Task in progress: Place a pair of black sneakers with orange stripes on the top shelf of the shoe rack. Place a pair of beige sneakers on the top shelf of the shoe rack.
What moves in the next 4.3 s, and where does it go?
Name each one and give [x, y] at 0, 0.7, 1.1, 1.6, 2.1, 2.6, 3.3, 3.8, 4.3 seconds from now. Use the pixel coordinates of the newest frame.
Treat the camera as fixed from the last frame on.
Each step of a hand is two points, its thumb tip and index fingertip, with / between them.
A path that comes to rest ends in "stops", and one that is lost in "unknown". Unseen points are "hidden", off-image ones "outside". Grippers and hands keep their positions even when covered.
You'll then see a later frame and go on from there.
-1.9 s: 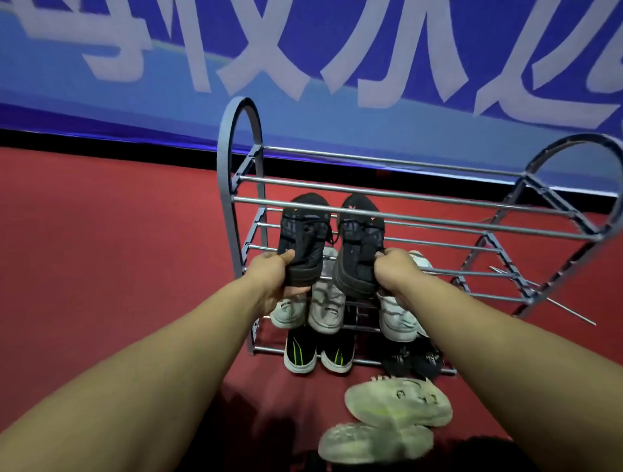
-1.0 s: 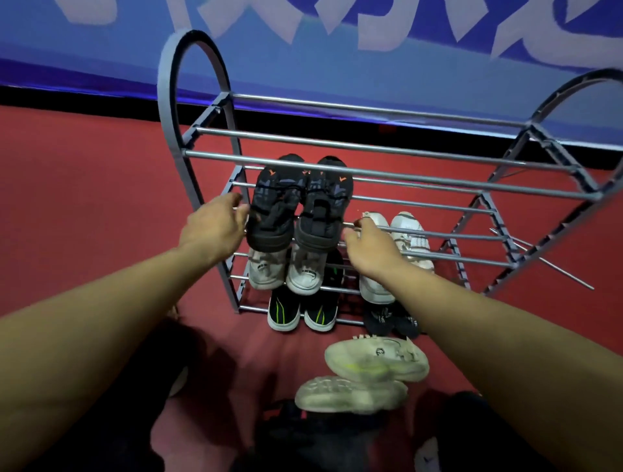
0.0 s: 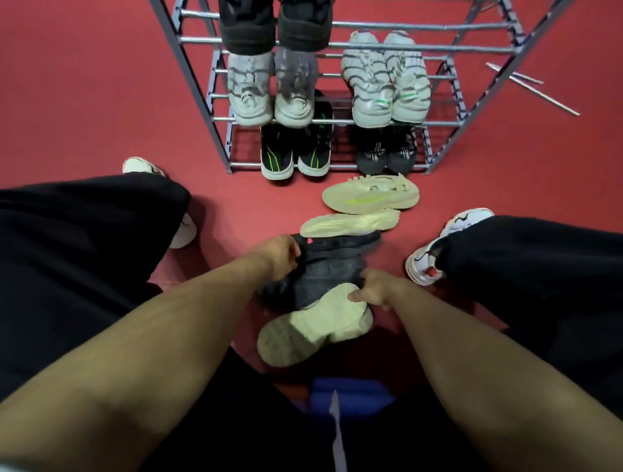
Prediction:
beige sneaker with lettered tongue: [311, 324] [307, 247] [293, 209] [274, 228] [266, 222] [254, 210] [254, 197] [277, 213] [332, 209]
beige sneaker with lettered tongue: [349, 224] [349, 224] [349, 224] [349, 224] [339, 223] [346, 225] [349, 188] [339, 256] [335, 284]
left hand: [292, 266]/[296, 257] [282, 204]/[277, 208] [271, 189]/[294, 224] [276, 240]/[276, 232] [269, 236]/[264, 227] [257, 226]/[254, 215] [258, 211]/[259, 207] [277, 223]/[279, 222] [334, 215]/[336, 214]
right hand: [348, 298]/[358, 284] [322, 219]/[326, 222] [288, 238]/[281, 233] [356, 280]/[355, 279] [364, 225]/[358, 212] [367, 192]/[358, 190] [361, 180]/[382, 185] [350, 266]/[343, 280] [329, 222]/[326, 227]

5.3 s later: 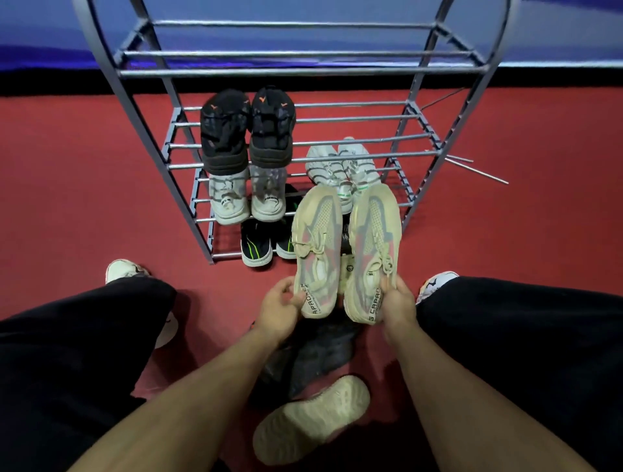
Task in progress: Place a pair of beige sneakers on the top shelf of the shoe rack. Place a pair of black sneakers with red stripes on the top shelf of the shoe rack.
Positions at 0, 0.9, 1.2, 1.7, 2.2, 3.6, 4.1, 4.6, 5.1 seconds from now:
beige sneaker with lettered tongue: [373, 253] [387, 120] [383, 124] stops
beige sneaker with lettered tongue: [317, 251] [345, 120] [344, 120] [338, 127] stops
black sneaker with red stripe: [326, 329] [326, 329] [326, 329] [326, 329] [301, 324] [280, 331] [276, 337] [276, 336] [264, 304]
black sneaker with red stripe: [307, 362] [307, 362] [307, 362] [307, 362] [307, 362] [311, 295] [311, 315] [314, 316] [317, 303]
left hand: [303, 296]/[308, 285] [336, 138]/[339, 142] [342, 128]/[336, 146] [297, 220]/[303, 218] [268, 332]/[260, 322] [263, 355]/[265, 357] [263, 356]/[267, 354] [269, 356]/[266, 351] [245, 339]/[246, 326]
right hand: [378, 275]/[375, 268] [404, 120]/[403, 119] [394, 117]/[389, 128] [373, 178]/[369, 177] [329, 322]/[353, 302] [301, 285]/[307, 255] [329, 353]/[324, 333] [327, 346]/[333, 346] [334, 334]/[322, 313]

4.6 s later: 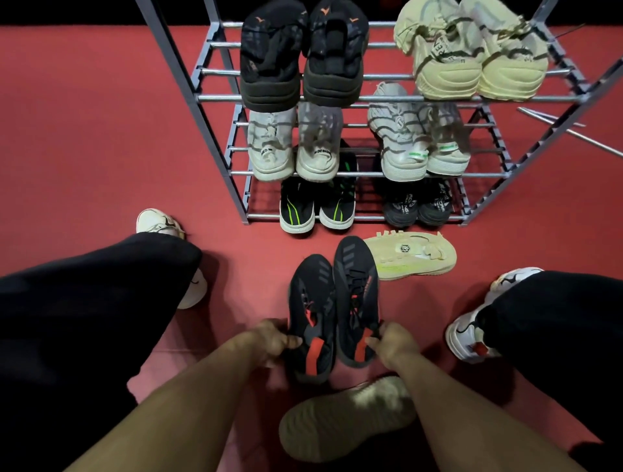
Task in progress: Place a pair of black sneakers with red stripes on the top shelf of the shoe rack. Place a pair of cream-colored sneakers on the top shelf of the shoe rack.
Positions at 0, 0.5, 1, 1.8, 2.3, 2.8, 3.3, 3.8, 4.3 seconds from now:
black sneaker with red stripe: [311, 317] [302, 281] [306, 195] outside outside stops
black sneaker with red stripe: [356, 300] [366, 290] [427, 200] outside outside stops
cream sneaker with lime streak: [347, 418] [347, 418] [347, 418] [347, 418] [347, 418] [347, 418] [354, 420] [353, 361] [346, 314]
left hand: [301, 340]/[299, 334] [277, 320]/[279, 306] [265, 257]/[264, 235] outside outside [339, 230]/[346, 225] [350, 387]/[350, 369] [363, 381]/[370, 365] [325, 345]/[325, 326]
right hand: [370, 337]/[377, 339] [387, 333]/[373, 304] [470, 288]/[468, 213] outside outside [392, 256]/[382, 251] [387, 357]/[384, 341] [399, 323]/[398, 335] [390, 347]/[390, 336]

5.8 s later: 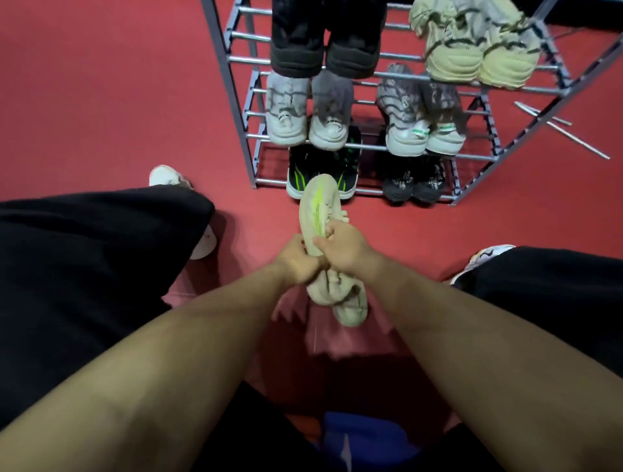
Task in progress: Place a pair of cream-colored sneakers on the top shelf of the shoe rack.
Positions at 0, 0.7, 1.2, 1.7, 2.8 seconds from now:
cream sneaker with lime streak: [324, 234] [311, 275] [315, 244] [369, 134] outside
cream sneaker with lime streak: [350, 304] [344, 269] [375, 242] [608, 58] outside
left hand: [331, 260]/[323, 248] [304, 289]/[304, 291] [301, 267]/[308, 261] [350, 162]/[367, 150] outside
right hand: [316, 236]/[323, 243] [350, 297]/[361, 298] [392, 275]/[388, 283] [562, 170]/[537, 175] outside

